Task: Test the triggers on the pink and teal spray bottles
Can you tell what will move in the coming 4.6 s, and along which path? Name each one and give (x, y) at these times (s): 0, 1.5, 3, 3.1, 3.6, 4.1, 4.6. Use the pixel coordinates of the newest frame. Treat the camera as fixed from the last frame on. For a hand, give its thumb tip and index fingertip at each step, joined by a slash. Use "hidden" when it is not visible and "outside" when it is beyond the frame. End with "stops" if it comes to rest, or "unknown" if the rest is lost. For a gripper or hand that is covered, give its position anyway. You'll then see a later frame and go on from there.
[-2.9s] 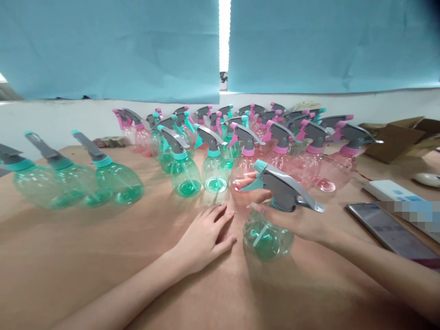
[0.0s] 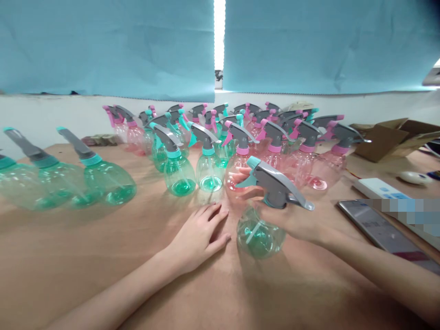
right hand: (253, 209)/(233, 173) (259, 206)/(255, 198) (254, 202)/(233, 180) (254, 202)/(234, 182) (253, 203)/(234, 178) (260, 207)/(239, 189) (262, 203)/(249, 194)

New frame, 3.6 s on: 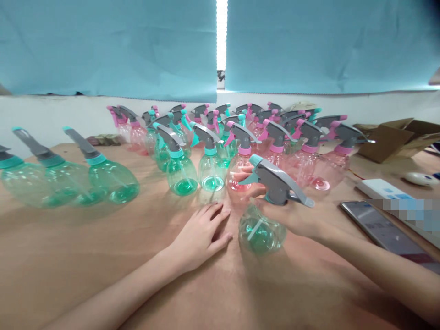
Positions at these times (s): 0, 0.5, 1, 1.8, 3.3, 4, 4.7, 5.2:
right hand: (255, 203)/(237, 178) (262, 206)/(241, 188) (264, 202)/(251, 193) (260, 201)/(239, 172) (264, 206)/(240, 182) (263, 200)/(244, 185) unknown

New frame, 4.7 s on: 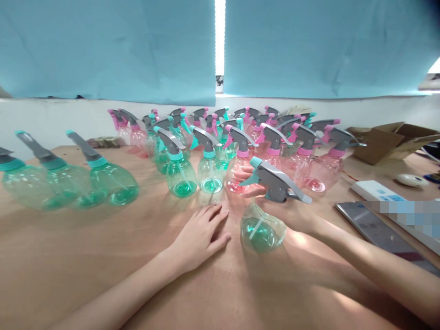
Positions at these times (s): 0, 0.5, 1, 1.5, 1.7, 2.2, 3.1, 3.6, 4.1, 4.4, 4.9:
teal spray bottle with grey collar: (266, 215) (264, 214) (236, 217) (167, 226) (151, 221) (148, 185) (148, 177) stops
teal spray bottle with teal collar: (180, 170) (180, 170) (180, 170) (180, 170) (180, 170) (180, 170) (176, 179) (188, 207) (232, 219) (262, 220) (257, 212)
left hand: (229, 235)/(228, 214) (229, 235)/(229, 214) (236, 254)/(225, 210) (175, 244)/(158, 208) (155, 234)/(141, 205) (150, 193)/(133, 180) (150, 186)/(132, 172) (192, 243)/(180, 194) (240, 256)/(227, 203) (266, 260)/(257, 210) (235, 247)/(235, 208)

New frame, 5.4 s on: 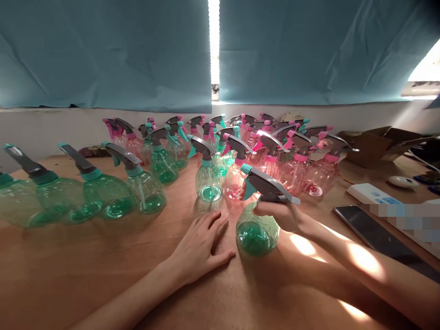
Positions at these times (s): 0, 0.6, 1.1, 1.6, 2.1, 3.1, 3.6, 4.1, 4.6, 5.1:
left hand: (233, 253)/(230, 221) (232, 252)/(229, 221) (231, 248)/(230, 221) stops
right hand: (257, 207)/(271, 206) (253, 208)/(230, 182) (242, 203)/(229, 177) (242, 203)/(228, 183) (247, 205)/(232, 180) (250, 206)/(231, 182) (247, 203)/(230, 181) (250, 206)/(233, 182) (250, 206)/(230, 185) (251, 206)/(232, 189)

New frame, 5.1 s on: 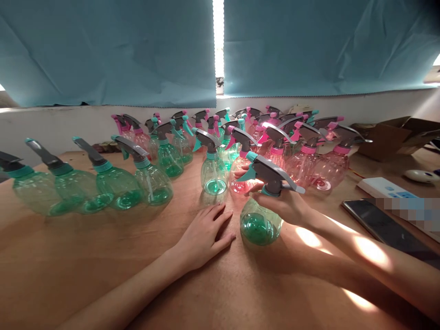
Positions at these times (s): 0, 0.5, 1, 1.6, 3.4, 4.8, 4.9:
right hand: (255, 196)/(236, 180) (257, 194)/(253, 191) (254, 194)/(237, 169) (253, 195)/(233, 175) unknown

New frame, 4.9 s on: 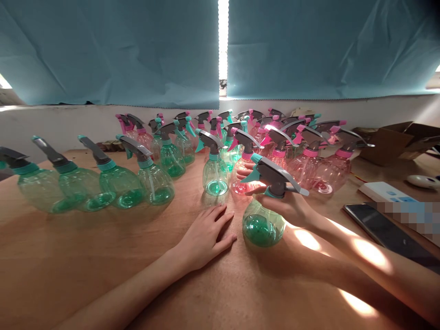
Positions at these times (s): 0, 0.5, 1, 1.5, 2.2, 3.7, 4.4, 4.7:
teal spray bottle with teal collar: (267, 209) (267, 208) (267, 208) (268, 209) (267, 209) (185, 202) (177, 186) (180, 180)
left hand: (235, 237)/(235, 215) (235, 237)/(235, 215) (234, 236)/(234, 215) (235, 237)/(235, 215) (235, 237)/(234, 214) (197, 223)/(182, 196) (163, 213)/(162, 203) (163, 212)/(163, 203)
right hand: (256, 197)/(240, 162) (256, 199)/(239, 166) (256, 198)/(239, 177) (258, 198)/(245, 187) (255, 197)/(242, 162) (168, 201)/(177, 186) (168, 179)/(176, 172) (171, 171)/(180, 170)

